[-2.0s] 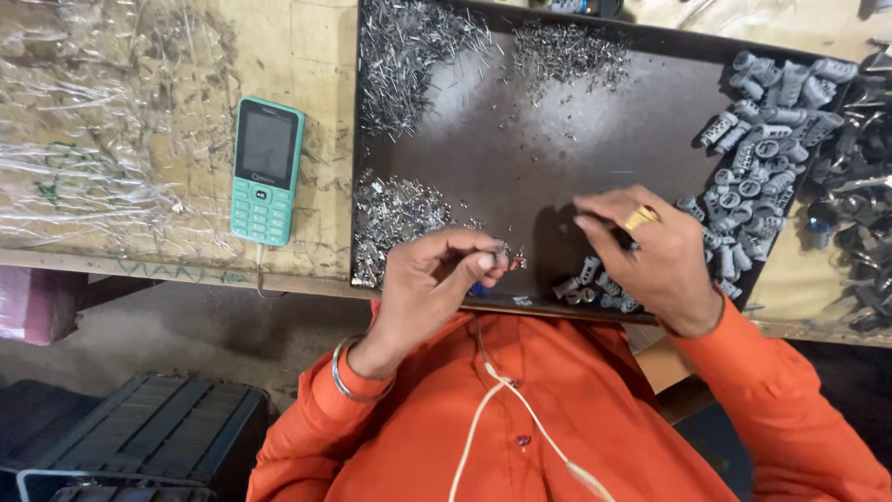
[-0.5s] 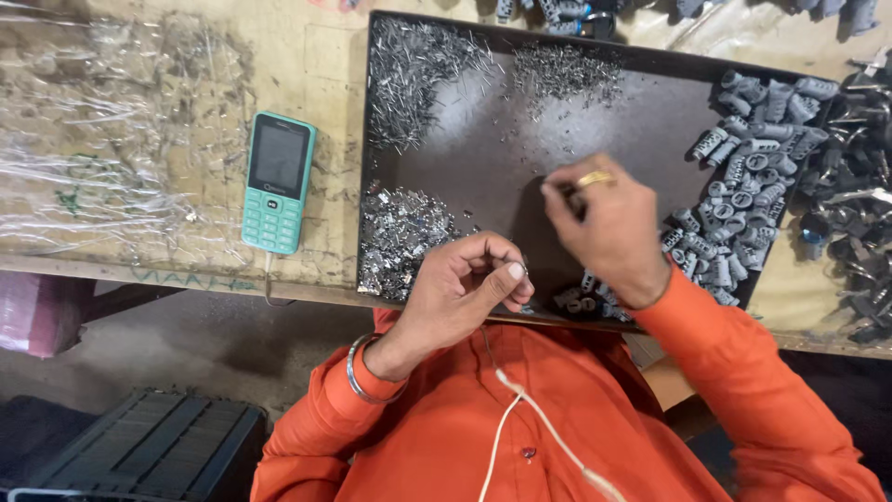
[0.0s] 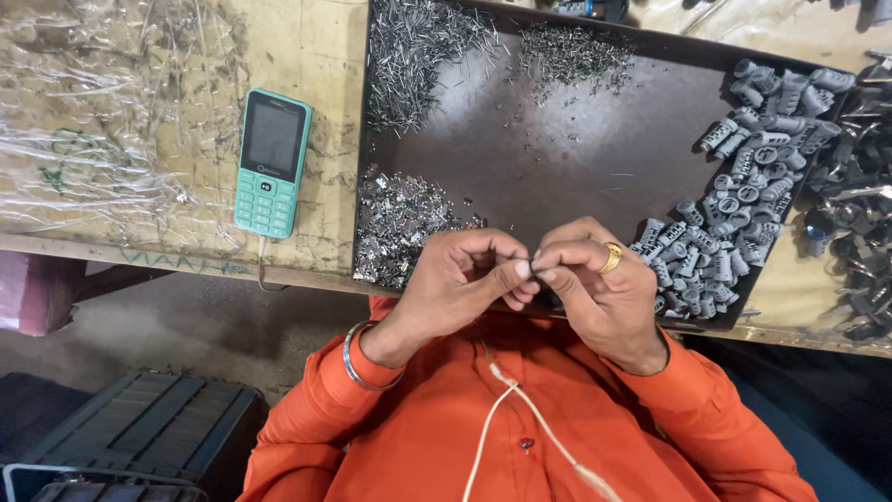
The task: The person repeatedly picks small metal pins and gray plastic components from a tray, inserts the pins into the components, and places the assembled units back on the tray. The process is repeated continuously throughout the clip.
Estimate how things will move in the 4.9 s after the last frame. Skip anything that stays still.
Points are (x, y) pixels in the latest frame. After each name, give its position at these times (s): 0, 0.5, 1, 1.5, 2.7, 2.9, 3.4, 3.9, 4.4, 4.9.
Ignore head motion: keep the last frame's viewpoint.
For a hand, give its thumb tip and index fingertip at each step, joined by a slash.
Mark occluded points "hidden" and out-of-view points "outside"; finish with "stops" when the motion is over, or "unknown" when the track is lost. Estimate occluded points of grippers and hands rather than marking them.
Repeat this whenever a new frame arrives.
small metal shutter piece: (531, 269) (508, 274) (476, 262) (484, 252) (513, 293) (520, 313) (535, 315) (531, 294) (539, 306) hidden
left hand: (525, 264)/(529, 267) (494, 274)/(496, 272) (468, 260)/(468, 255) (478, 253)/(476, 250) (507, 295)/(500, 288) (513, 305)/(512, 301) (528, 317)/(526, 313) (528, 298)/(520, 292) (529, 315)/(522, 310) (524, 281)/(519, 269)
right hand: (550, 267)/(546, 261) (445, 111)/(442, 65) (454, 72)/(466, 77) (522, 237)/(522, 223) (531, 302)/(533, 291) (527, 320)/(532, 305) (660, 160)/(676, 116) (556, 285)/(553, 264) (568, 316)/(572, 307) (554, 290)/(555, 276)

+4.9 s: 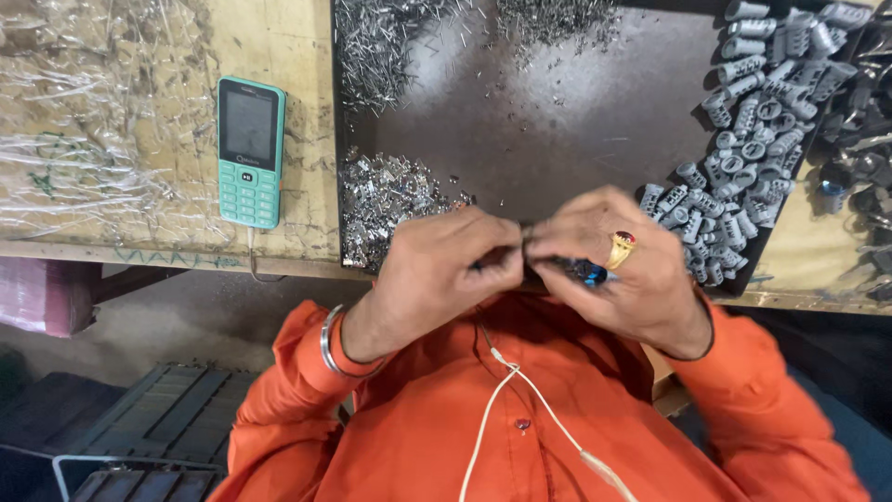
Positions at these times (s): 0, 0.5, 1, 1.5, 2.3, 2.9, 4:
gray plastic lock cylinder: (527, 251) (451, 233) (522, 257) (483, 278) (479, 252) hidden hidden
blue plastic cap: hidden hidden (542, 258) (511, 281) (509, 248) hidden hidden
black-headed key: hidden hidden hidden (788, 248) (582, 243) hidden hidden
left hand: (516, 257)/(509, 245) (455, 252)/(451, 234) (527, 255)/(538, 239) (518, 282)/(526, 262) (512, 249)/(513, 225) (395, 275)/(332, 149) (444, 229)/(440, 213)
right hand: (548, 264)/(547, 250) (520, 260)/(494, 242) (564, 270)/(561, 260) (790, 216)/(815, 211) (577, 238)/(586, 219) (631, 62)/(653, 6) (533, 190)/(535, 179)

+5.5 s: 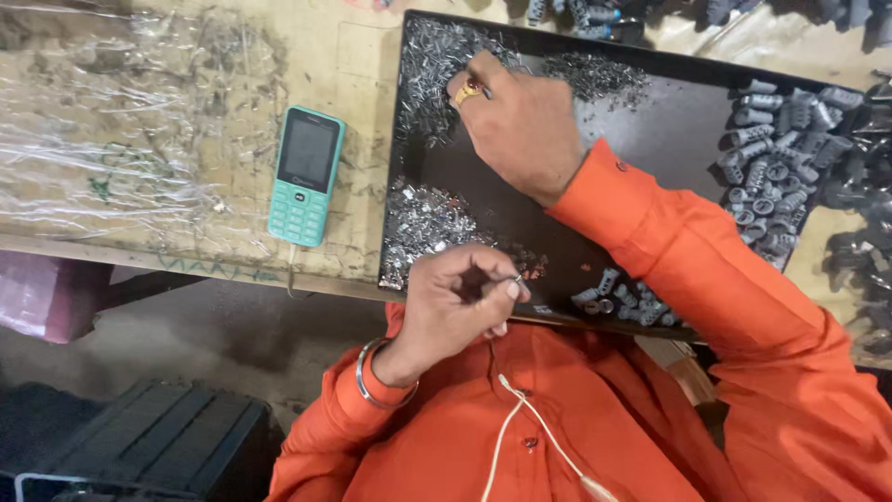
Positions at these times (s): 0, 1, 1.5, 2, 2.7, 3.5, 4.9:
small metal shutter piece: (517, 280) (536, 281) (543, 291) (544, 319) (552, 301) hidden hidden
gray plastic lock cylinder: hidden hidden hidden hidden (568, 298) (552, 266) (555, 317)
left hand: (503, 284)/(503, 281) (527, 276)/(528, 274) (538, 296)/(529, 296) (536, 319)/(531, 314) (545, 310)/(537, 305) (550, 262)/(549, 255) (559, 334)/(576, 315)
right hand: (469, 112)/(468, 89) (550, 281)/(564, 272) (557, 297)/(568, 290) (550, 325)/(558, 296) (578, 301)/(576, 282) (557, 268)/(561, 266) (650, 288)/(679, 277)

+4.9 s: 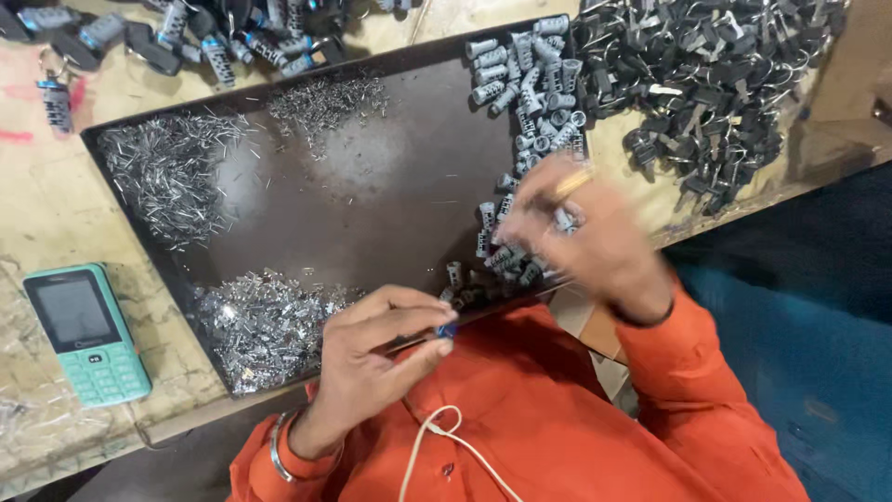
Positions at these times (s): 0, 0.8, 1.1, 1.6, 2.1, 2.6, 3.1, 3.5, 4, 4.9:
gray plastic lock cylinder: (422, 335) (368, 322) (397, 321) (399, 300) (451, 285) hidden hidden hidden hidden hidden
blue plastic cap: (446, 329) (390, 306) (418, 308) (416, 291) (466, 278) hidden hidden hidden hidden hidden
black-headed key: hidden (414, 284) (435, 293) (455, 287) (490, 265) hidden hidden hidden hidden hidden
small metal shutter piece: hidden hidden hidden hidden hidden (382, 304) (370, 316) (384, 306) (416, 312) (342, 305)
left hand: (436, 347)/(437, 324) (395, 310)/(377, 292) (420, 307)/(405, 295) (426, 295)/(412, 280) (480, 298)/(445, 257) (367, 318)/(354, 308) (368, 321)/(363, 312) (373, 316)/(380, 302) (400, 315)/(410, 315) (339, 312)/(330, 311)
right hand: (495, 263)/(512, 243) (415, 292)/(437, 268) (433, 284)/(436, 270) (471, 288)/(479, 278) (502, 279)/(505, 265) (470, 263)/(468, 254) (388, 253)/(377, 237) (409, 237)/(403, 230) (437, 299)/(428, 296) (287, 294)/(265, 291)

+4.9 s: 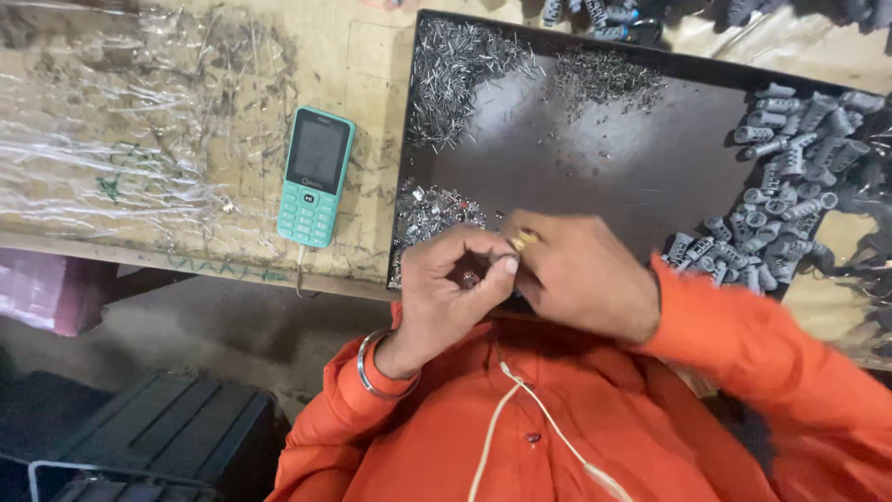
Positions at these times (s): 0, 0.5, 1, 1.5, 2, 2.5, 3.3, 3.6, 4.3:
small metal shutter piece: (514, 258) (548, 279) (545, 306) (564, 299) (568, 310) hidden hidden hidden hidden
gray plastic lock cylinder: hidden hidden hidden (607, 279) (575, 306) (581, 268) (521, 265) (538, 276) (516, 287)
blue plastic cap: hidden hidden hidden hidden hidden hidden hidden (569, 279) (537, 294)
left hand: (507, 263)/(500, 258) (538, 278)/(537, 279) (538, 308)/(532, 307) (563, 303)/(556, 302) (559, 312)/(543, 313) (558, 284)/(557, 266) (517, 269)/(520, 251) (537, 279)/(546, 260) (538, 293)/(547, 276)
right hand: (498, 225)/(489, 214) (565, 286)/(581, 279) (574, 306)/(582, 276) (600, 277)/(584, 258) (587, 317)/(580, 303) (594, 279)/(591, 274) (564, 266)/(556, 242) (587, 282)/(589, 268) (862, 295)/(873, 275)

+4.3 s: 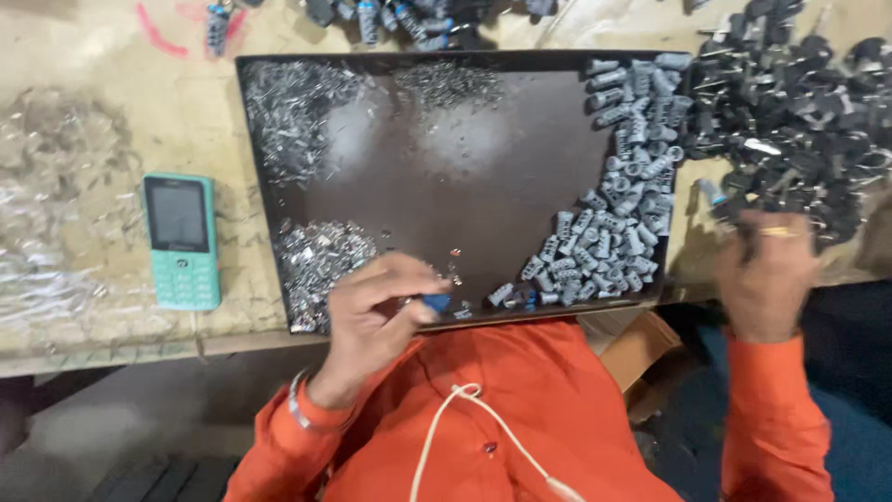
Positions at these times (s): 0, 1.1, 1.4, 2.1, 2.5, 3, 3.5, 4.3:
gray plastic lock cylinder: (414, 301) (434, 216) hidden hidden hidden hidden hidden hidden
blue plastic cap: (436, 303) (450, 235) hidden hidden hidden hidden hidden hidden
black-headed key: (748, 237) (463, 252) hidden hidden hidden hidden hidden hidden
small metal shutter piece: hidden hidden hidden hidden hidden (420, 295) (429, 281) (474, 299)
left hand: (438, 301)/(440, 284) (469, 289)/(408, 209) (365, 277)/(358, 255) (407, 286)/(400, 267) (426, 290)/(424, 277) (425, 300)/(420, 277) (421, 286)/(421, 266) (461, 308)/(471, 304)
right hand: (737, 229)/(740, 208) (447, 239)/(463, 232) (510, 276)/(499, 268) (443, 291)/(449, 282) (459, 200)/(459, 175) (497, 191)/(498, 176) (493, 200)/(494, 184) (497, 288)/(486, 291)

